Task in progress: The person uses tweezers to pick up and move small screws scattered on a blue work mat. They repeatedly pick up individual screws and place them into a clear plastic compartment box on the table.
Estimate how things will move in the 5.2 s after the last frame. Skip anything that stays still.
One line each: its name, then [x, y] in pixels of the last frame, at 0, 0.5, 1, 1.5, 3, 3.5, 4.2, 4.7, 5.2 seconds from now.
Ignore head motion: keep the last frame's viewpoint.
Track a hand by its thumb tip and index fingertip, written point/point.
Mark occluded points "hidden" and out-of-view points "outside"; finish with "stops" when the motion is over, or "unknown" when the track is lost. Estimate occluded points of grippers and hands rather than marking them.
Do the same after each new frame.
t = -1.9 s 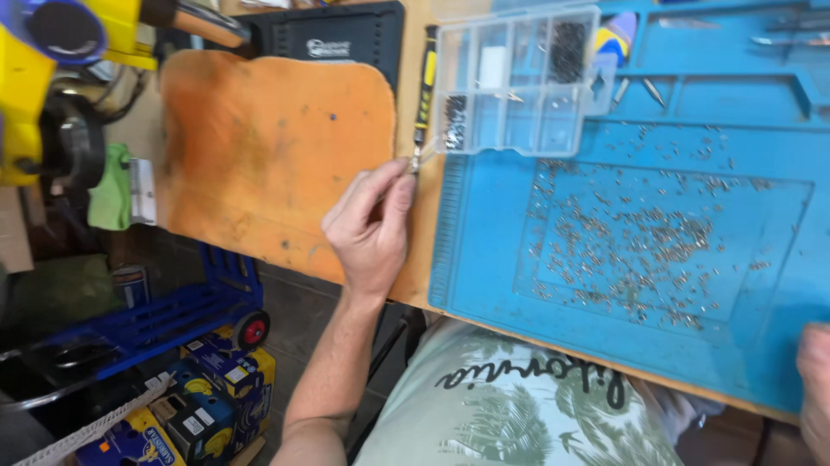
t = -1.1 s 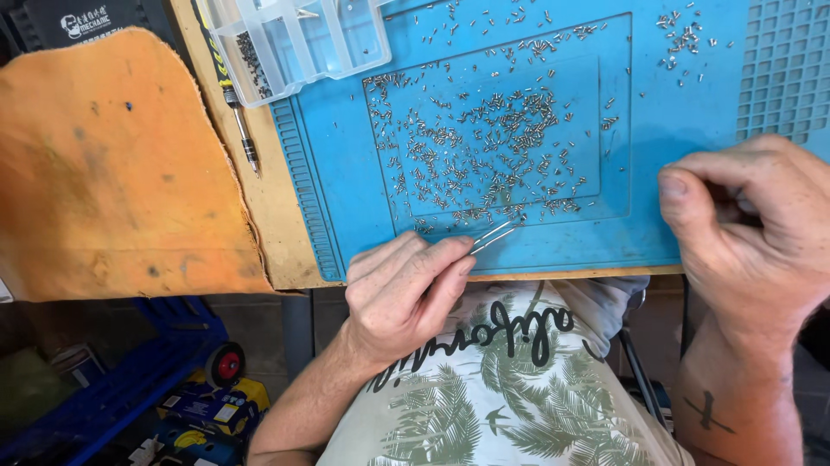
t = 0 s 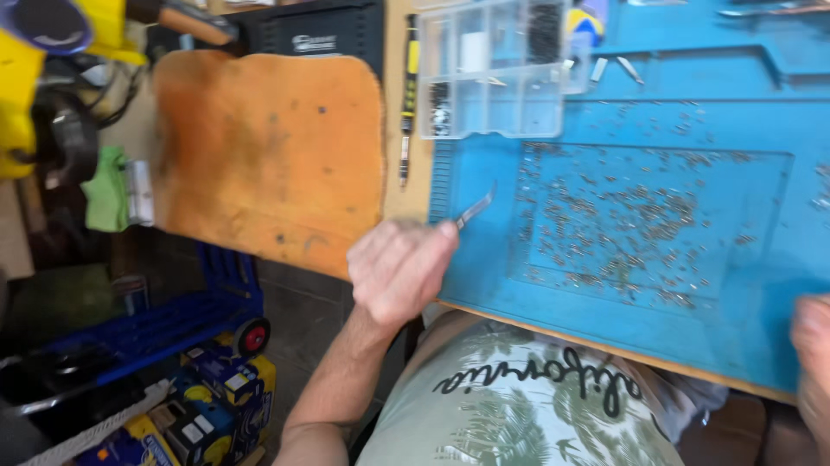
curved metal tweezers: [469, 214] [509, 247] [597, 301] [578, 294] [615, 293] [415, 150] [531, 264] [542, 219] [531, 97]
left hand: [456, 248]/[455, 246] [487, 267]/[486, 261] [582, 317]/[579, 306] [563, 304]/[559, 296] [588, 309]/[583, 297] [410, 182]/[405, 171] [512, 287]/[510, 277] [507, 257]/[511, 243] [514, 132]/[514, 128]
right hand: [788, 302]/[779, 296] [794, 304]/[802, 320] [795, 298]/[801, 313] [791, 302]/[797, 311] [798, 296]/[799, 314] [804, 322]/[798, 315] [783, 298]/[783, 303] [806, 324]/[805, 325] [822, 324]/[825, 329]

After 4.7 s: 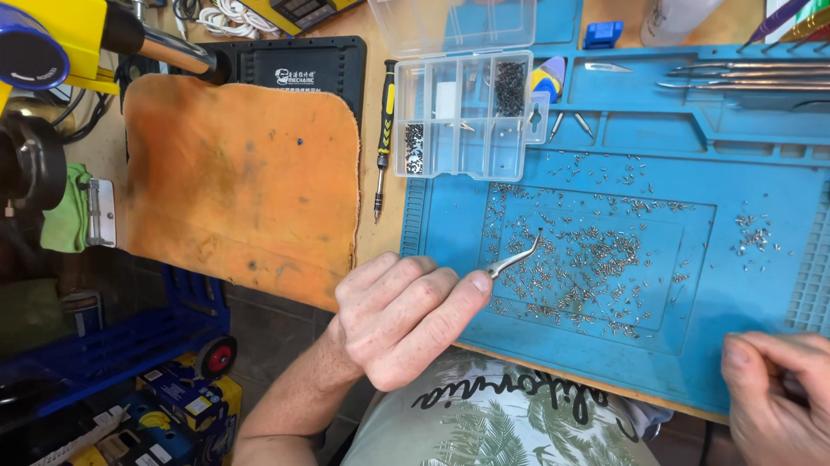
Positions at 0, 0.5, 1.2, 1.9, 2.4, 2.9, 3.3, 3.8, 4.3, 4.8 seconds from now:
curved metal tweezers: [506, 263] [497, 151] [516, 298] [542, 305] [502, 300] [472, 277] [466, 141] [486, 309] [495, 294] [491, 320]
left hand: [475, 297]/[478, 284] [482, 182]/[481, 177] [501, 314]/[498, 298] [528, 324]/[526, 312] [483, 314]/[487, 301] [448, 291]/[455, 275] [458, 163]/[456, 146] [474, 322]/[472, 311] [479, 310]/[479, 299] [474, 332]/[477, 324]
right hand: [739, 347]/[739, 347] [752, 347]/[754, 351] [744, 343]/[749, 353] [740, 334]/[749, 351] [732, 336]/[739, 344] [717, 340]/[721, 340] [719, 335]/[728, 343] [760, 338]/[754, 342] [775, 334]/[766, 344] [771, 356]/[764, 361]

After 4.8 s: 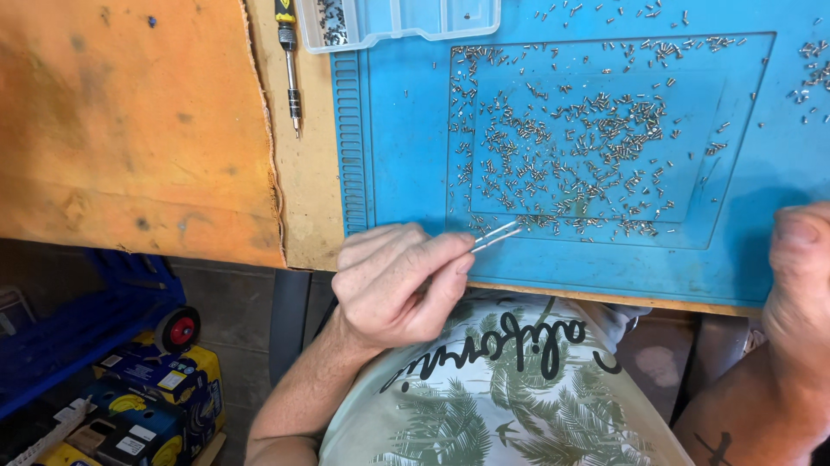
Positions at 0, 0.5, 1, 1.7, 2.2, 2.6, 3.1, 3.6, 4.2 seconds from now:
curved metal tweezers: [488, 241] [504, 242] [505, 240] [504, 239] [498, 239] [469, 226] [426, 94] [450, 114] [495, 239]
left hand: [467, 260]/[469, 250] [484, 262]/[484, 250] [486, 262]/[486, 250] [484, 262]/[483, 253] [475, 259]/[475, 249] [449, 240]/[446, 232] [398, 124]/[399, 113] [428, 151]/[426, 135] [474, 261]/[476, 252]
right hand: [793, 233]/[779, 240] [798, 246]/[779, 248] [789, 254]/[775, 249] [783, 248]/[769, 242] [779, 253]/[770, 245] [765, 242]/[753, 236] [764, 201]/[751, 199] [759, 217]/[743, 219] [759, 247]/[746, 246]

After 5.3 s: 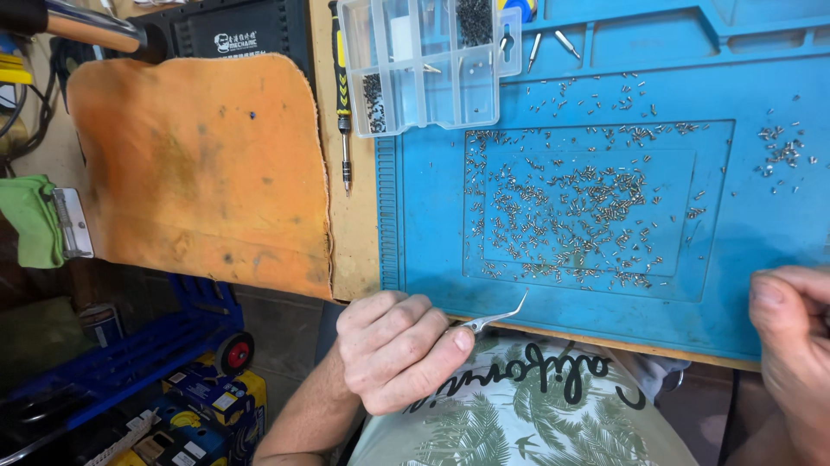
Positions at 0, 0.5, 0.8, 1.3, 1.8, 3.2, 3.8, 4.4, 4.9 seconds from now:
curved metal tweezers: [485, 321] [455, 99] [361, 141] [507, 284] [506, 278] [485, 293] stops
left hand: [466, 339]/[463, 341] [427, 133]/[430, 131] [350, 178]/[354, 169] [490, 302]/[489, 291] [489, 297]/[489, 289] [467, 309]/[468, 299] [468, 318]/[469, 308] [469, 318]/[469, 307] [472, 308]/[473, 303]
right hand: [757, 265]/[744, 274] [755, 262]/[751, 264] [783, 267]/[777, 288] [777, 284]/[771, 288] [779, 286]/[773, 287] [794, 281]/[782, 288] [791, 273]/[777, 283] [788, 283]/[779, 282] [794, 279]/[780, 284]

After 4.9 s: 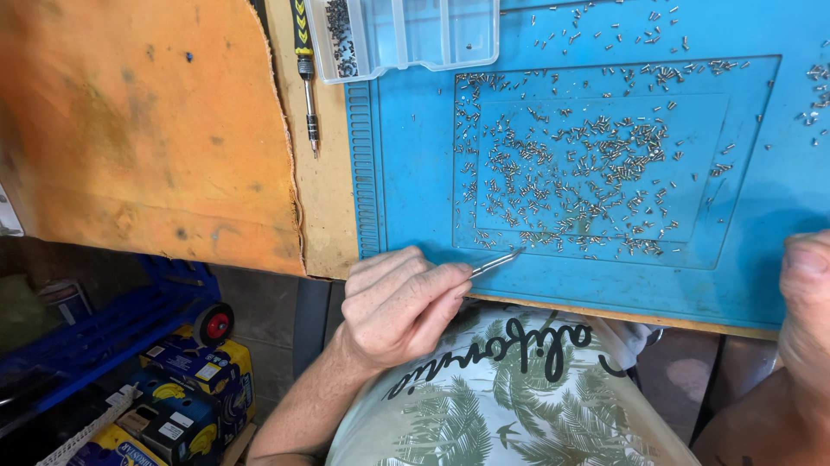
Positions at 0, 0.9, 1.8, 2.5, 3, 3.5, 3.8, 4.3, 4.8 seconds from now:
curved metal tweezers: [484, 268] [461, 249] [426, 215] [456, 212] [480, 210] [485, 260] [487, 259] [514, 334] [473, 245]
left hand: [467, 287]/[467, 280] [441, 263]/[440, 255] [413, 239]/[405, 221] unknown
right hand: [799, 240]/[781, 245] [796, 235]/[784, 235] outside/[817, 250] outside/[823, 251] outside outside outside outside outside

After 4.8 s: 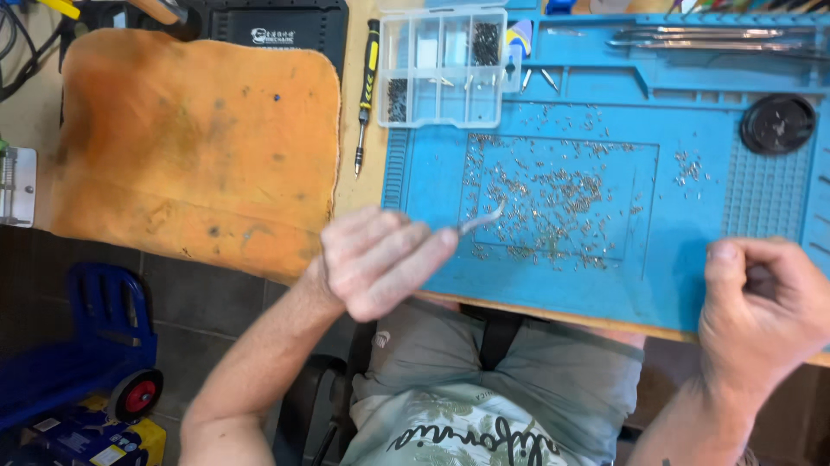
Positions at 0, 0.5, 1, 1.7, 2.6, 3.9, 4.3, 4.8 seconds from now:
curved metal tweezers: [472, 224] [438, 55] [569, 238] [567, 234] [442, 61] [459, 204] [450, 208] [567, 177]
left hand: [443, 247]/[449, 235] [432, 71]/[424, 61] [555, 256]/[550, 244] [551, 245]/[546, 239] [446, 73]/[447, 71] [447, 219]/[441, 209] [434, 219]/[429, 209] [553, 192]/[548, 185]
right hand: [729, 248]/[723, 253] [726, 257]/[717, 279] [728, 245]/[715, 271] [722, 244]/[711, 264] [722, 249]/[709, 274] [587, 231]/[592, 197] [585, 235]/[596, 200] [678, 277]/[654, 248]

